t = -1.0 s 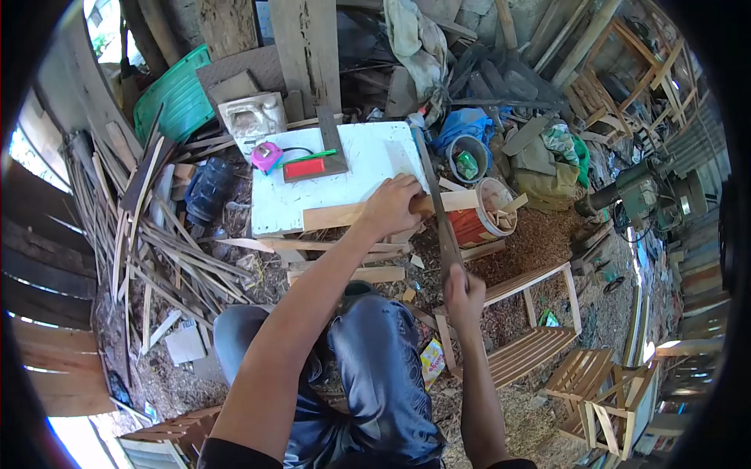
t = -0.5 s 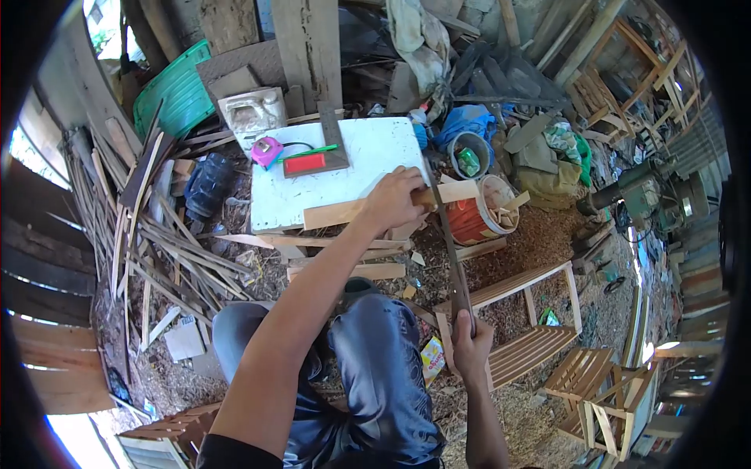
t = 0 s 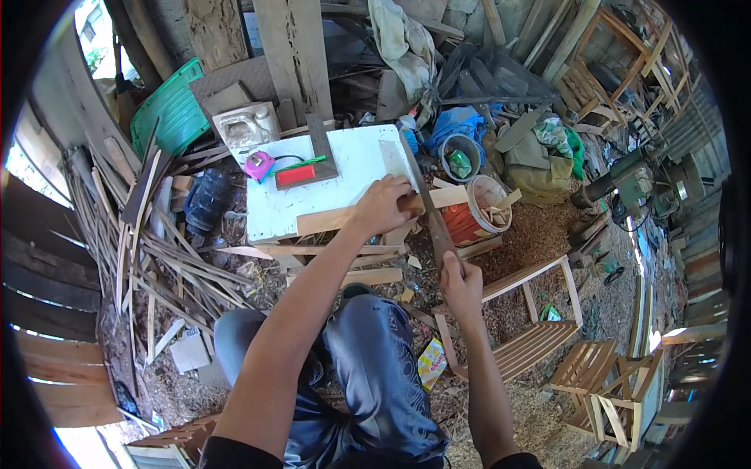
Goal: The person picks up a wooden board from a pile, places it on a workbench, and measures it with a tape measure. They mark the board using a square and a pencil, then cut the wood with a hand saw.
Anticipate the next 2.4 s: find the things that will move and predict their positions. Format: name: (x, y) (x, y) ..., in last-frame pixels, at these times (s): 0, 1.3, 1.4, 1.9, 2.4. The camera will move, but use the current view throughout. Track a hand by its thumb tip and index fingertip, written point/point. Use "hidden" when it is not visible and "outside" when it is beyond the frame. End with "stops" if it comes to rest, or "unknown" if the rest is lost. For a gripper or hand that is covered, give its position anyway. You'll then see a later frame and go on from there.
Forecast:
hand saw: (433, 216) (433, 224) (443, 255) (434, 220) (432, 209)
right hand: (449, 251)/(448, 283) (451, 268)/(451, 300) (462, 307)/(460, 339) (450, 260)/(447, 291) (446, 244)/(445, 272)

